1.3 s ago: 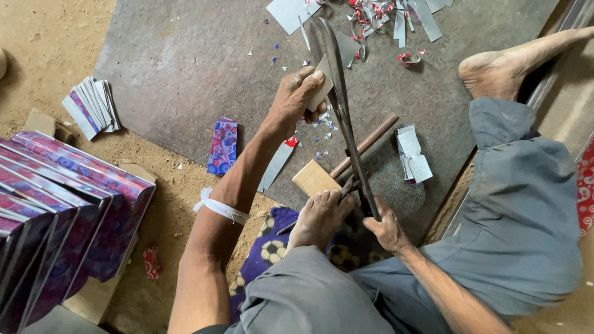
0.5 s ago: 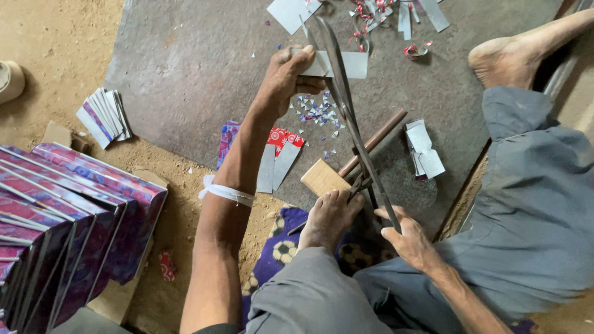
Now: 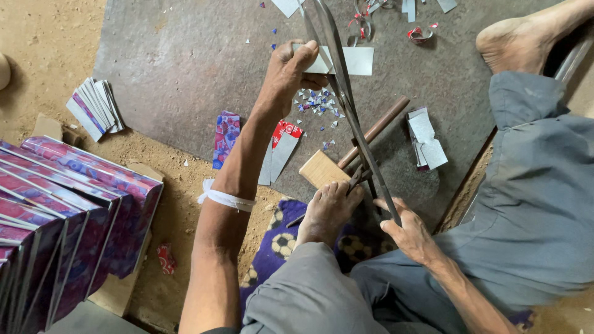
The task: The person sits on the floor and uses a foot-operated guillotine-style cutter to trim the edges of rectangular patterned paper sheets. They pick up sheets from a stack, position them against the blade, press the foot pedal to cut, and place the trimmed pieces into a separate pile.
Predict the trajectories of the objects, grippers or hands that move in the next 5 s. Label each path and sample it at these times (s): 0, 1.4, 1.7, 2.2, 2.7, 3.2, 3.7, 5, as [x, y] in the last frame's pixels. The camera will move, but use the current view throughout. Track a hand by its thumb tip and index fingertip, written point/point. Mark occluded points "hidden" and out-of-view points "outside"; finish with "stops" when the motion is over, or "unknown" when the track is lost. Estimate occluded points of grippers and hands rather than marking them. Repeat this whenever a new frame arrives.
bunch of grey-backed paper strips: [336, 60] [310, 15] [311, 52] [374, 149] [377, 192] outside [329, 50] [331, 54]
left hand: [312, 44]/[319, 55] [275, 38]/[288, 38] [271, 77]/[287, 80] [349, 157]/[338, 134] [366, 197]/[363, 193] [277, 6]/[294, 14] [314, 53]/[324, 61] [316, 58]/[325, 71]
right hand: [385, 224]/[381, 201] [381, 214]/[378, 185] [371, 194]/[380, 170] [375, 161]/[378, 162] [383, 198]/[382, 187] [368, 197]/[371, 186] [384, 221]/[379, 195] [376, 212]/[370, 187]

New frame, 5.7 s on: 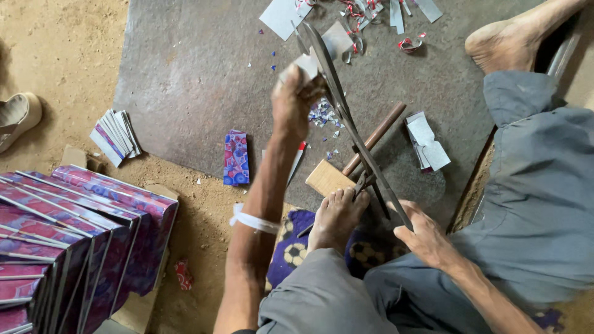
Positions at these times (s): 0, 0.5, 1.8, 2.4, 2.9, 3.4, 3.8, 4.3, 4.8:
bunch of grey-backed paper strips: [317, 56] [327, 75] [326, 74] [252, 27] [377, 178] [425, 140] stops
left hand: [293, 69]/[306, 69] [303, 68]/[308, 72] [302, 64]/[309, 63] [235, 54]/[246, 46] [366, 169]/[370, 178] [328, 172]/[330, 178] [286, 177]/[273, 170] [273, 175]/[261, 174] [277, 172]/[277, 176]
right hand: [397, 226]/[392, 201] [392, 229]/[385, 211] [382, 219]/[375, 191] [380, 213]/[384, 185] [387, 202]/[390, 183] [414, 160]/[433, 144] [412, 160]/[431, 146] [409, 170]/[423, 153] [382, 190]/[392, 170]

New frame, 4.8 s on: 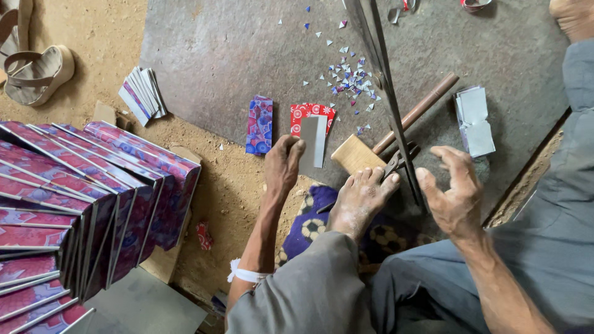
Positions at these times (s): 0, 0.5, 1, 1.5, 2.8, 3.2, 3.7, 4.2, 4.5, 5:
grey card strip: [306, 144] [386, 163] [379, 172] [380, 165] [394, 163] [379, 169] [352, 156] [356, 165] [357, 163] [392, 163]
bunch of purple patterned paper strips: [260, 125] [260, 116] [274, 122] [351, 163] [347, 164] [265, 133] stops
left hand: [303, 142]/[302, 147] [302, 132]/[278, 114] [362, 174]/[364, 157] [350, 150]/[357, 152] [339, 150]/[344, 143] [256, 122]/[238, 106] [347, 148]/[352, 144] [342, 143]/[344, 118] [344, 143]/[348, 118] [366, 156]/[371, 152]
right hand: [418, 172]/[433, 150] [382, 172]/[380, 157] [379, 183]/[377, 170] [381, 178]/[380, 152] [395, 173]/[392, 164] [385, 180]/[378, 167] [363, 185]/[375, 147] [372, 212]/[371, 176] [371, 213]/[371, 176] [421, 186]/[413, 162]

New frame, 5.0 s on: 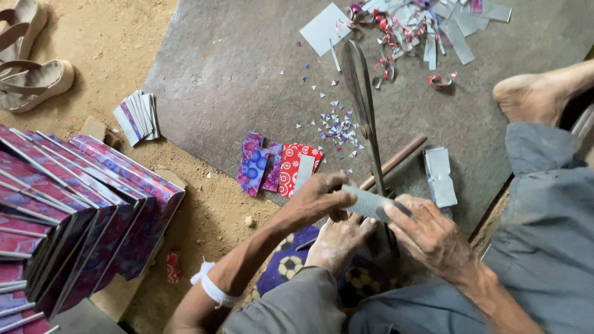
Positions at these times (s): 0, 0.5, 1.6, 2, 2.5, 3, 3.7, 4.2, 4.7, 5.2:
grey card strip: [373, 204] [359, 128] [359, 93] [359, 91] [359, 89] [353, 88] [358, 95] [358, 95] [360, 94] [357, 87]
left hand: [349, 198]/[353, 195] [343, 137]/[348, 149] [347, 97]/[354, 109] [347, 96]/[354, 108] [346, 93]/[355, 103] [339, 102]/[347, 105] [338, 85]/[344, 93] [337, 84]/[343, 89] [342, 81]/[348, 85] [329, 96]/[337, 92]
right hand: [396, 230]/[390, 206] [401, 222]/[423, 195] [395, 253]/[392, 229] [394, 250]/[391, 216] [392, 242]/[385, 219] [391, 237]/[390, 216] [395, 258]/[389, 238] [392, 253]/[388, 223] [388, 248]/[383, 220] [389, 243]/[388, 217]

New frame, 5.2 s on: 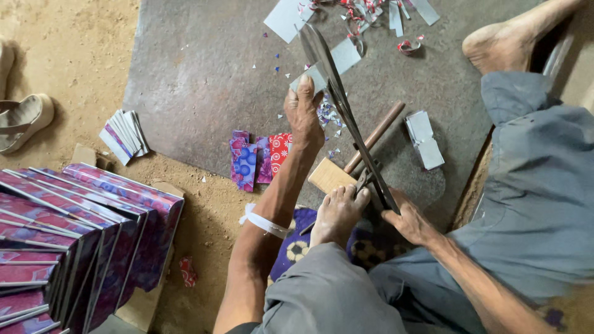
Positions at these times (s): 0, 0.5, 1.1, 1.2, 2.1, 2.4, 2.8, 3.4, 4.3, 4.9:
grey card strip: [327, 67] [368, 175] [381, 185] [380, 204] [301, 43] [325, 74] [326, 74] [327, 72] [321, 64] [325, 75]
left hand: [301, 81]/[308, 76] [340, 143]/[337, 138] [375, 191]/[376, 174] [380, 204]/[377, 201] [292, 49]/[304, 55] [313, 79]/[323, 90] [315, 82]/[324, 91] [314, 79]/[324, 90] [305, 79]/[317, 78] [306, 71]/[310, 73]
right hand: [386, 214]/[381, 189] [381, 183]/[384, 166] [400, 207]/[391, 193] [402, 217]/[390, 207] [391, 219]/[386, 195] [392, 226]/[385, 202] [391, 225]/[385, 196] [388, 217]/[380, 197] [386, 210]/[381, 192] [395, 229]/[388, 212]

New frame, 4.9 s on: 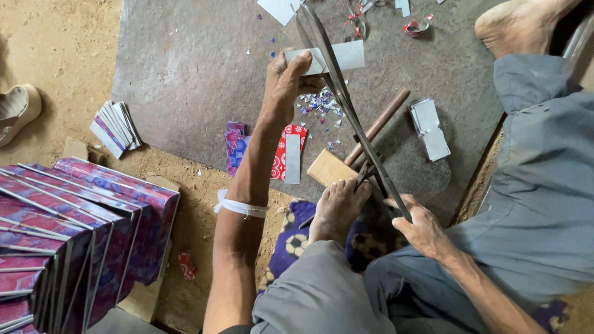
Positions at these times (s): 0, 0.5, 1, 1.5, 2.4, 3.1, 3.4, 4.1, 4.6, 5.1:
grey card strip: [325, 58] [327, 59] [325, 58] [265, 12] [429, 127] [430, 125] [430, 127] stops
red patterned paper strips: [282, 150] [282, 150] [282, 150] [282, 150] [282, 150] [282, 150] [290, 146] [268, 165] [264, 169] [268, 164]
left hand: [303, 54]/[309, 57] [305, 51]/[312, 52] [303, 52]/[311, 51] [243, 33]/[256, 32] [318, 146]/[311, 140] [292, 171]/[280, 155] [287, 174]/[271, 157] [276, 190]/[257, 177] [276, 189]/[258, 178] [279, 186]/[259, 173]
right hand: [398, 221]/[390, 202] [394, 218]/[387, 186] [387, 211]/[380, 188] [390, 210]/[391, 180] [422, 150]/[439, 133] [425, 151]/[440, 142] [413, 157]/[424, 144] [290, 166]/[296, 143] [299, 157]/[287, 144] [319, 158]/[322, 153]

